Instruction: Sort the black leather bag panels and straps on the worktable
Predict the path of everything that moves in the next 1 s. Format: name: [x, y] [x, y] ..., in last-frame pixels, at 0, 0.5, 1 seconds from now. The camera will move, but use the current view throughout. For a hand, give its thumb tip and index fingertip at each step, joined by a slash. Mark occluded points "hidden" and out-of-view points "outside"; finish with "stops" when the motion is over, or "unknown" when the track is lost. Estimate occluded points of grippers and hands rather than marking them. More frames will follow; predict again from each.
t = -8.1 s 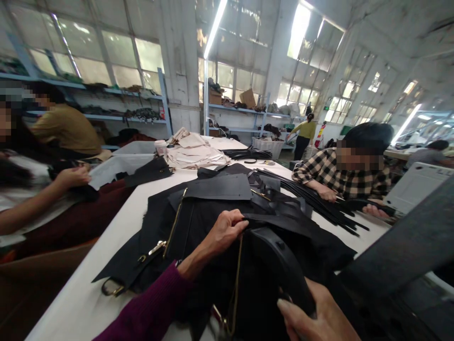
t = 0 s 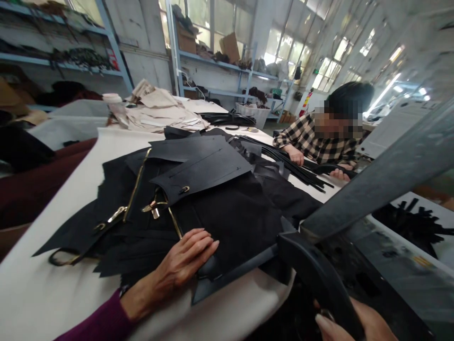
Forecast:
black leather bag panel with gold zipper: [220, 213] [216, 211] [217, 200]
left hand: [204, 258]/[221, 246] [195, 238]/[212, 221] [231, 176]/[231, 171]

